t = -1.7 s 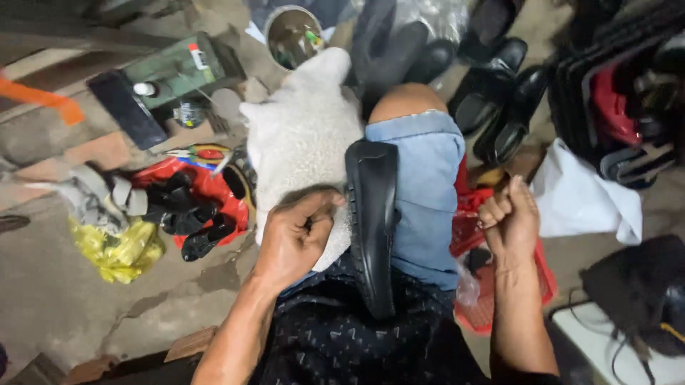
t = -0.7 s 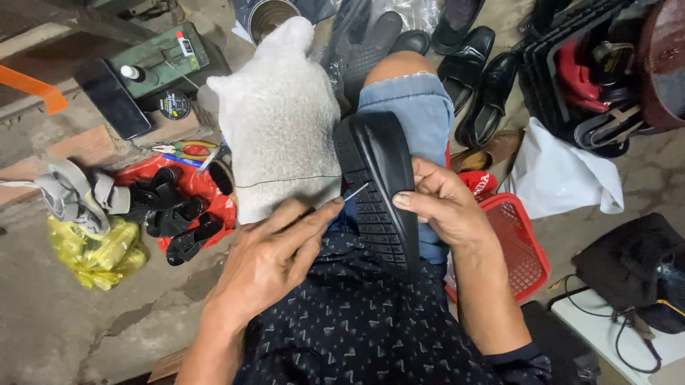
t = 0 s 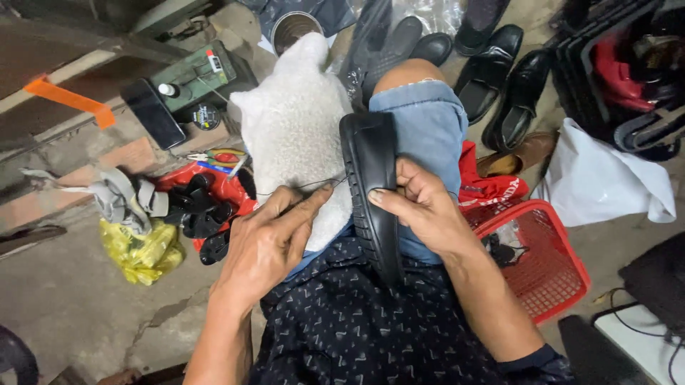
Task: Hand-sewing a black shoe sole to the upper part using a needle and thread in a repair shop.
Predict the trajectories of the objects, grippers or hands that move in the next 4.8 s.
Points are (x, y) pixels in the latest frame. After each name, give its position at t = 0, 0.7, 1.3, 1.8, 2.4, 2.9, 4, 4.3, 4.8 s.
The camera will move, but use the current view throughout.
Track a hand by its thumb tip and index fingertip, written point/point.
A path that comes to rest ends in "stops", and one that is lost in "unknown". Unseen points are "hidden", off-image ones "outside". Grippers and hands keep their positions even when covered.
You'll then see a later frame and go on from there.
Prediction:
black leather loafer: (372, 195) (372, 182) (367, 167) (357, 187) (361, 205) (364, 202) (356, 211) (357, 206) (368, 181)
stitching awl needle: (336, 184) (350, 175) (337, 171) (326, 168) hidden hidden hidden hidden (298, 168)
thin black thread: (303, 186) hidden hidden hidden hidden hidden hidden hidden (318, 162)
left hand: (307, 217)/(328, 188) (322, 208)/(345, 174) (336, 188)/(359, 153) (307, 178)/(315, 178) (322, 184)/(328, 191) (326, 179)/(330, 186) (321, 189)/(325, 181) (325, 184)/(320, 185) (330, 192)/(286, 188)
right hand: (372, 194)/(380, 194) (365, 194)/(367, 182) (357, 180)/(365, 159) (486, 135)/(502, 137) (381, 169)/(381, 167) (424, 179)/(414, 183) (366, 170)/(352, 175) (360, 180)/(346, 175) (380, 156)/(366, 145)

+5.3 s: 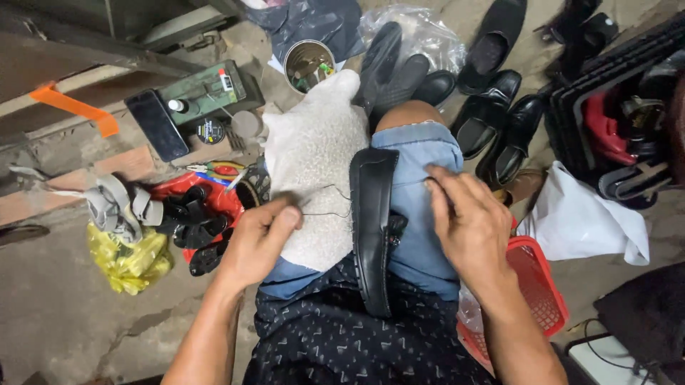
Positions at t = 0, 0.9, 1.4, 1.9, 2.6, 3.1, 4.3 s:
black leather loafer: (372, 228) (371, 243) (374, 238) (373, 236) (380, 241) (359, 235) (356, 233)
stitching awl needle: hidden hidden (347, 234) (351, 270) (355, 240) hidden (328, 225)
thin black thread: (326, 203) (329, 211) (289, 227) (309, 223) (270, 234) (299, 208) (332, 203)
left hand: (301, 215)/(298, 235) (326, 243)/(329, 231) (344, 244)/(339, 250) (349, 252)/(340, 274) (346, 228)/(345, 218) (190, 271)/(205, 265) (337, 238)/(333, 197)
right hand: (429, 185)/(423, 172) (365, 191)/(360, 199) (373, 187)/(364, 195) (373, 190)/(365, 191) (394, 198)/(385, 195) (373, 202)/(357, 195) (522, 188)/(512, 211)

